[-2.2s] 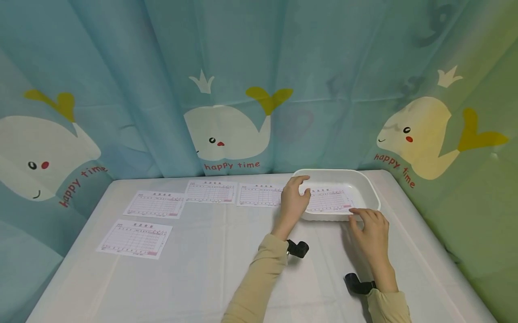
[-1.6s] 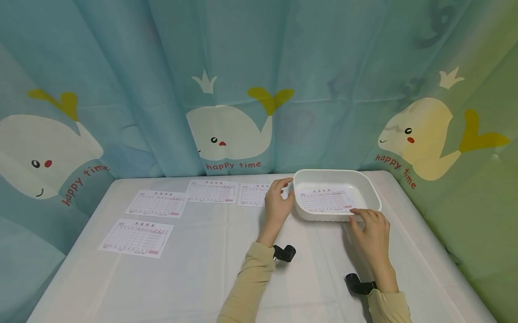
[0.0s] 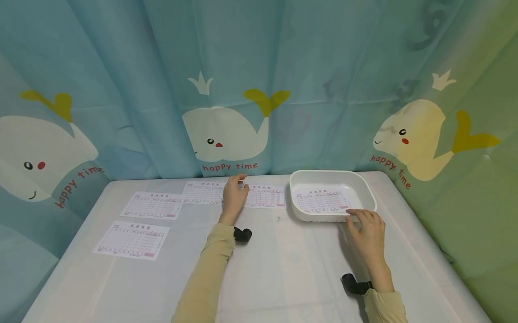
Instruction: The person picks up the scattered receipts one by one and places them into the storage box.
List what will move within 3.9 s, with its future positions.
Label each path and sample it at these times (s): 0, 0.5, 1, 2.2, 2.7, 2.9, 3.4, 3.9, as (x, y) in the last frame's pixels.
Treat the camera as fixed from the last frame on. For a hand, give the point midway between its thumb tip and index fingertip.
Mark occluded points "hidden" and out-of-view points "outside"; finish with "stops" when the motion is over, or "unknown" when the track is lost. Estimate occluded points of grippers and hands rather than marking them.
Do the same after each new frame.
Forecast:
left hand: (246, 180) (242, 182) (240, 184) (245, 191) (244, 190) (242, 190) (236, 191) (230, 192)

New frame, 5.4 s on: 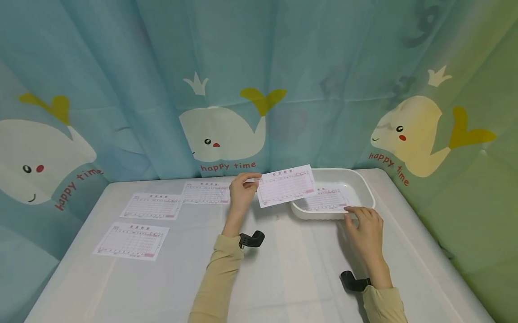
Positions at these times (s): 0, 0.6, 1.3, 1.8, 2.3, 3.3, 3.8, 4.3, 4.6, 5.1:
white receipt with red print: (286, 186) (301, 185) (319, 189) (326, 193) (323, 195) (316, 197) stops
left hand: (258, 179) (276, 176) (296, 177) (305, 179) (308, 180) (290, 184) (272, 191) (248, 196) (228, 192) (197, 192)

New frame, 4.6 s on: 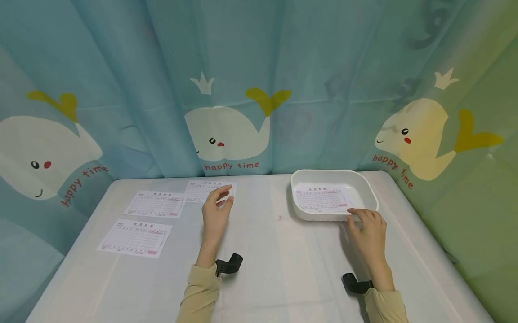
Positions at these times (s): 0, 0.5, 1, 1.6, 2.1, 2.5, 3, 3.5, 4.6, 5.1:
white receipt with red print: (135, 238) (135, 238) (135, 238) (135, 238) (135, 238) (135, 238) (136, 238) (139, 237) (143, 240) (151, 238)
left hand: (231, 192) (200, 190) (172, 195) (135, 206) (113, 213) (107, 221) (111, 227) (112, 228) (117, 229) (121, 224)

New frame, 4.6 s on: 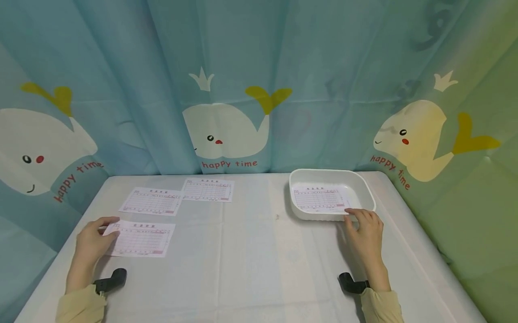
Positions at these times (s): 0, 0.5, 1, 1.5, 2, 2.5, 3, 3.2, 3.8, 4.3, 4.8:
white receipt with red print: (139, 239) (147, 237) (157, 231) (167, 221) (187, 215) (208, 210) (230, 203) (239, 201) (268, 193) (288, 186) (297, 188)
left hand: (112, 227) (116, 222) (126, 213) (137, 208) (160, 205) (184, 201) (206, 193) (215, 191) (244, 180) (265, 174) (284, 174)

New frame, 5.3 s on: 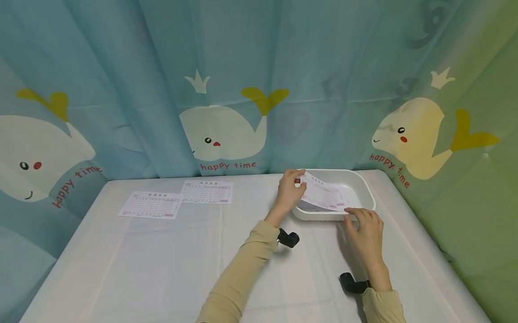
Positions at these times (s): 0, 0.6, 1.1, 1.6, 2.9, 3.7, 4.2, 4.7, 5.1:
left hand: (305, 176) (310, 181) (304, 184) (290, 190) (226, 194) (181, 190) (162, 192) (146, 191) (137, 192)

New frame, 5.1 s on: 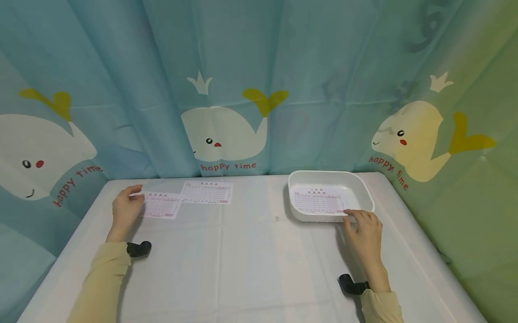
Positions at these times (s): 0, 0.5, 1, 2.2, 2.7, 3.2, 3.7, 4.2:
white receipt with red print: (153, 205) (153, 205) (152, 204) (156, 207) (162, 207) (168, 209) (175, 208) (185, 208)
left hand: (137, 191) (128, 196) (126, 202) (127, 205) (130, 205) (136, 207) (142, 207) (155, 207)

